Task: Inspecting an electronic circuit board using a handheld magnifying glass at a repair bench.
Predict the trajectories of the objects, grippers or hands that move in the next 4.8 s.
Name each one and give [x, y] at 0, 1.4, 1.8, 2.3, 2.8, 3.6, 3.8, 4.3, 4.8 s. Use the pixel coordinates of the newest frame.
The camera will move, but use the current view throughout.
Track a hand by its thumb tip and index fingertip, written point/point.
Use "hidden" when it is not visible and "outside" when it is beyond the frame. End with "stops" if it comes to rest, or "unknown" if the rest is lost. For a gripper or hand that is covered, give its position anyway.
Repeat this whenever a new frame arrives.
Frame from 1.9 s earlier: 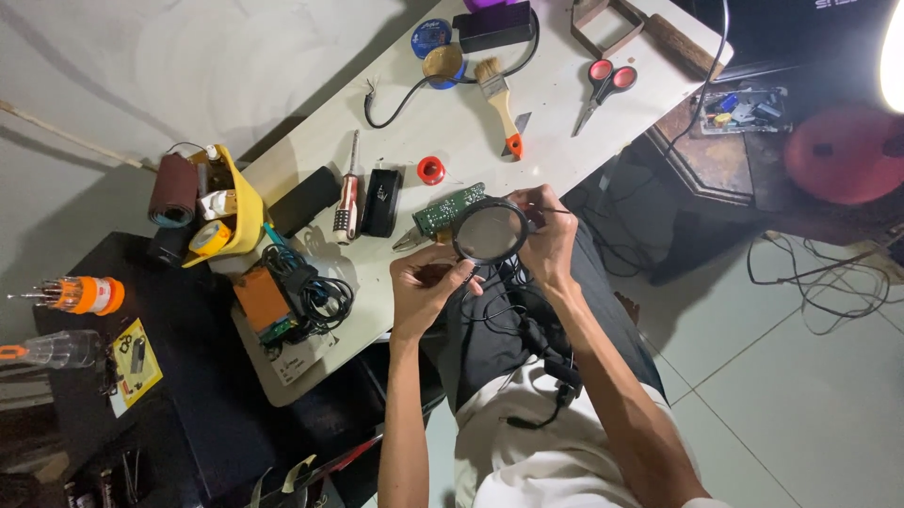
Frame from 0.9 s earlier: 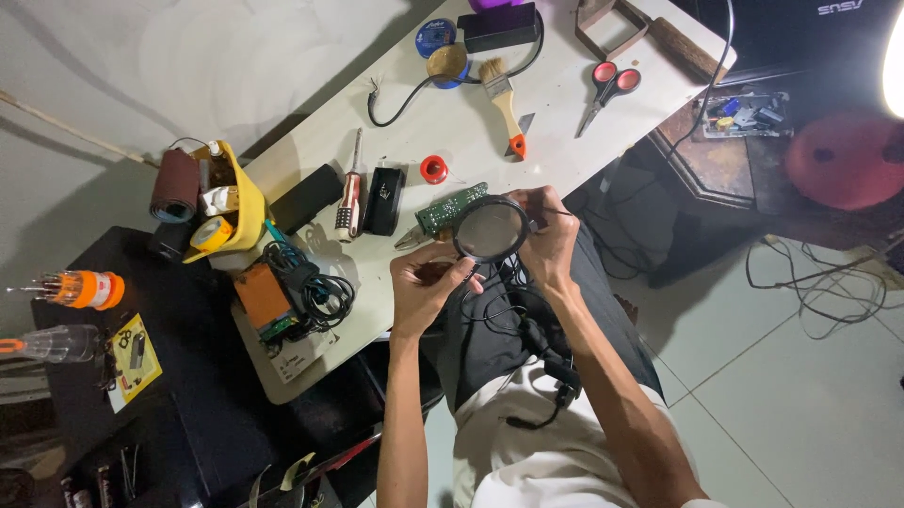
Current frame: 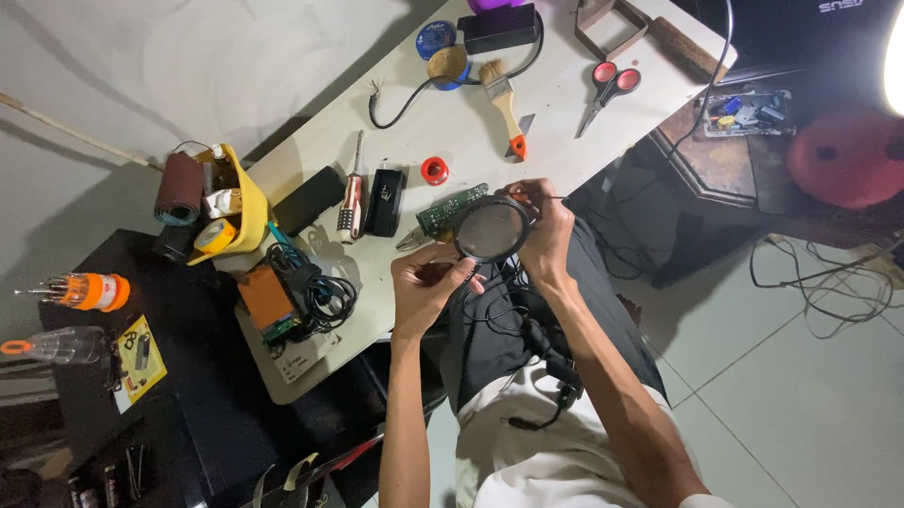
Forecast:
thin metal probe tool: [537, 196] [532, 170] [534, 220] [536, 216] [533, 195] [537, 186] [540, 190] [536, 223] [541, 220]
right hand: [502, 200]/[511, 189] [494, 189]/[508, 169] [508, 206]/[510, 200] [508, 208]/[510, 210] [506, 201]/[510, 198] [498, 198]/[508, 184] [503, 191]/[511, 184] [503, 210]/[511, 211] [508, 209]/[515, 217]

